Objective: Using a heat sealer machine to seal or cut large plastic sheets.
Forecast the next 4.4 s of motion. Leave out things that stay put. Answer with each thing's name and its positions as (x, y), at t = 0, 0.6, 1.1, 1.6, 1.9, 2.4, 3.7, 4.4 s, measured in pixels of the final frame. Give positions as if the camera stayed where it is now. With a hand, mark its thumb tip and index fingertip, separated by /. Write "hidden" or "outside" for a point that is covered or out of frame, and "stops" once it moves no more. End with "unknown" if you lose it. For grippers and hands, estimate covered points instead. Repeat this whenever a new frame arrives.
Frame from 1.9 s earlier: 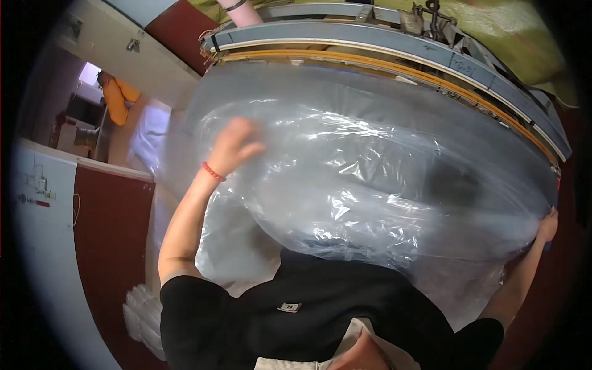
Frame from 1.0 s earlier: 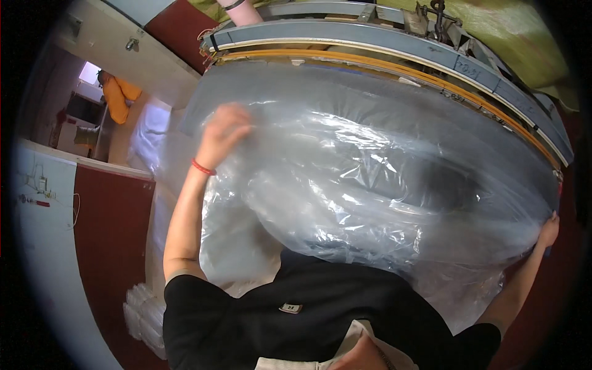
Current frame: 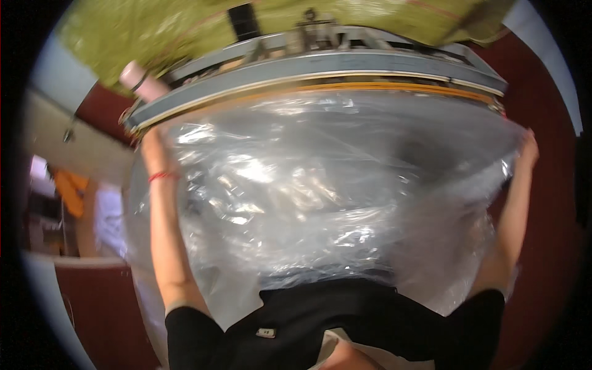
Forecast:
large clear plastic sheet: (324, 190) (345, 170) (333, 174) (294, 207) (274, 220) (286, 208) (328, 204) (337, 198)
left hand: (157, 128)/(163, 126) (159, 124)/(162, 131) (152, 134)/(155, 132) (147, 165)/(147, 162) (136, 190)/(134, 185) (162, 191)/(153, 177) (193, 149)/(193, 146) (226, 141)/(224, 139)
right hand: (530, 132)/(525, 128) (488, 94)/(488, 98) (493, 94)/(487, 97) (522, 117)/(528, 112) (259, 138)/(261, 116) (412, 128)/(415, 134) (470, 142)/(473, 148) (471, 141)/(473, 148)

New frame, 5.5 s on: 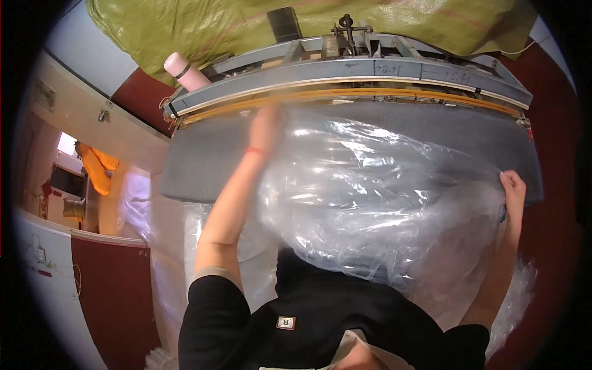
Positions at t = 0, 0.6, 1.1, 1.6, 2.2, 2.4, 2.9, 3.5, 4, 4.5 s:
large clear plastic sheet: (379, 199) (384, 207) (376, 190) (361, 177) (362, 184) (354, 199) (333, 234) (379, 213) (302, 189) (338, 196)
left hand: (283, 116)/(279, 114) (289, 127)/(286, 120) (252, 104)/(254, 107) (243, 103)/(239, 108) (249, 117)/(231, 109) (248, 129)/(242, 126) (281, 171)/(298, 163) (255, 249)/(258, 243) (178, 164)/(162, 153) (169, 149)/(165, 150)
right hand: (503, 174)/(503, 181) (522, 188)/(521, 191) (505, 124)/(502, 125) (471, 99)/(475, 104) (472, 113)/(474, 120) (490, 184)/(492, 192) (339, 149)/(337, 131) (526, 70)/(519, 62) (534, 145)/(534, 145) (529, 157)/(530, 158)

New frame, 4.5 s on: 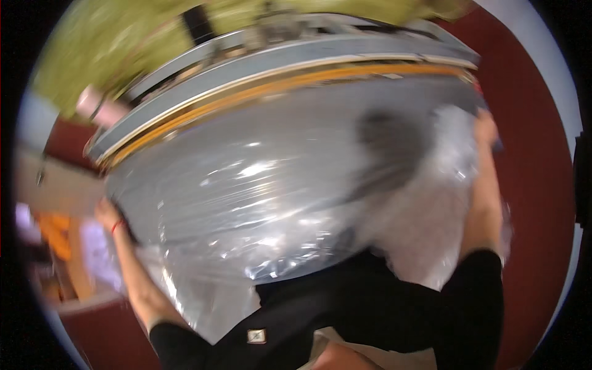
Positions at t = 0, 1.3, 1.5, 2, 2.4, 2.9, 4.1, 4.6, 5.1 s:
large clear plastic sheet: (296, 199) (374, 208) (322, 224) (282, 236) (295, 215) (312, 205) (316, 164) (292, 183) (273, 206)
left hand: (112, 186)/(108, 189) (223, 323)/(253, 278) (132, 307)/(112, 269) (87, 249)/(87, 246) (179, 223)/(173, 203) (193, 189)/(188, 177) (141, 136)/(141, 141) (139, 145)/(137, 143) (145, 213)/(138, 209)
right hand: (485, 117)/(486, 118) (477, 111)/(479, 115) (482, 113)/(484, 115) (483, 112)/(484, 115) (484, 113)/(485, 115) (490, 114)/(490, 115) (452, 73)/(457, 78) (443, 49)/(447, 48) (360, 99)/(364, 101)

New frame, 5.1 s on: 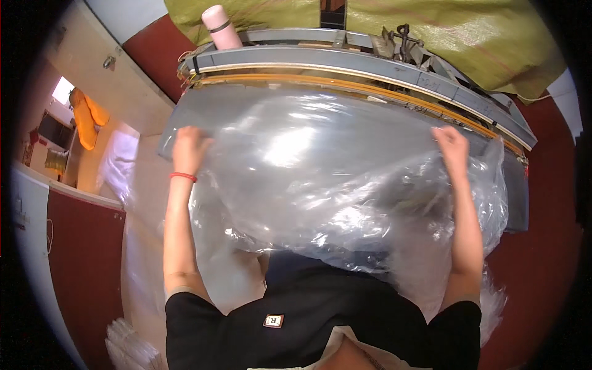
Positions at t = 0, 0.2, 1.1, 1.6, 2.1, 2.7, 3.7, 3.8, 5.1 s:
large clear plastic sheet: (338, 185) (375, 204) (373, 220) (363, 205) (372, 207) (376, 178) (406, 213) (407, 216) hidden
left hand: (209, 140)/(204, 134) (271, 181)/(274, 146) (266, 206)/(265, 196) (228, 143)/(228, 136) (256, 128)/(255, 121) (239, 76)/(239, 81) (260, 193)/(260, 185) (288, 213)/(289, 203) (189, 203)/(190, 202)
right hand: (436, 131)/(438, 135) (494, 171)/(495, 175) (511, 187)/(512, 194) (512, 189)/(512, 195) (515, 189)/(514, 194) (501, 139)/(500, 141) (477, 274)/(484, 278) (474, 278)/(483, 281) (527, 283)/(535, 287)

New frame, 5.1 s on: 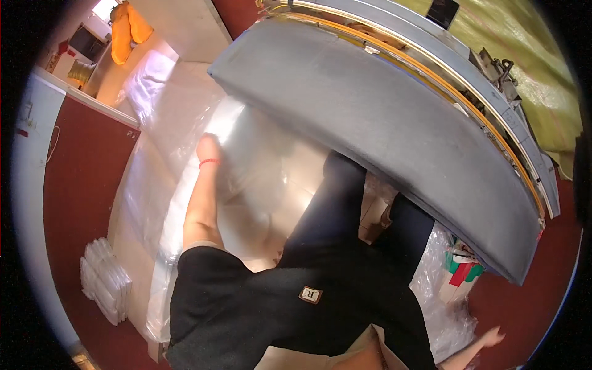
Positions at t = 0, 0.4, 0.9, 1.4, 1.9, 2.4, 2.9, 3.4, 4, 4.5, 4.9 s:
clear plastic sheet: (227, 180) (211, 197) (275, 199) (346, 210) (381, 227) (393, 152) (418, 176) (422, 175) (408, 170) (374, 140) (488, 190)
long clear plastic sheet: hidden hidden hidden hidden hidden hidden hidden hidden hidden (194, 216) (188, 241)
left hand: (214, 140)/(214, 139) (258, 183)/(257, 182) (384, 243)/(389, 214) (432, 180)/(426, 175) (249, 146)/(256, 141) (265, 55)/(259, 44) (298, 61)/(288, 44) (280, 50)/(272, 35) (225, 37)/(217, 36) (191, 152)/(174, 142) (164, 271)/(165, 276)
right hand: (502, 325)/(506, 333) (460, 210)/(460, 205) (394, 226)/(389, 218) (436, 266)/(440, 258) (515, 320)/(516, 320) (511, 251)/(512, 247) (527, 250)/(529, 245) (516, 243)/(523, 244) (514, 227)/(524, 229) (527, 208)/(533, 207) (521, 182)/(532, 176)

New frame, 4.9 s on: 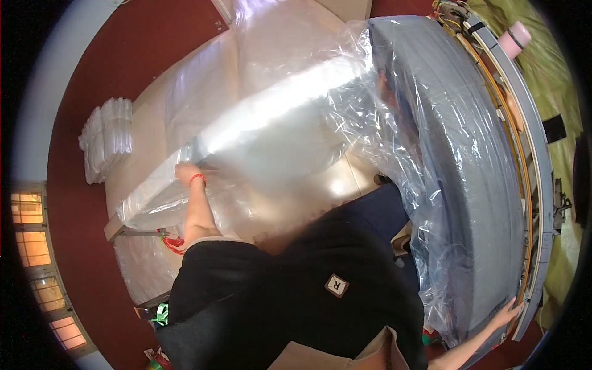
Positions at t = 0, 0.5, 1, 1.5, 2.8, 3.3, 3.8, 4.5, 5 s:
long clear plastic sheet: (231, 148) (274, 126) (457, 176) (456, 261) (476, 261) (478, 261) (477, 253) (429, 172) (428, 180)
left hand: (187, 160)/(184, 164) (244, 57)/(252, 60) (521, 111)/(541, 126) (488, 126)/(504, 134) (457, 94)/(465, 92) (474, 120)/(484, 119) (478, 122)/(490, 119) (459, 71)/(461, 67) (459, 80)/(461, 73)
right hand: (515, 298)/(524, 301) (528, 265)/(535, 259) (463, 231)/(462, 205) outside (492, 332)/(490, 334) (494, 331)/(496, 336) (496, 328)/(494, 332) (490, 340)/(487, 343) (486, 345)/(485, 347)

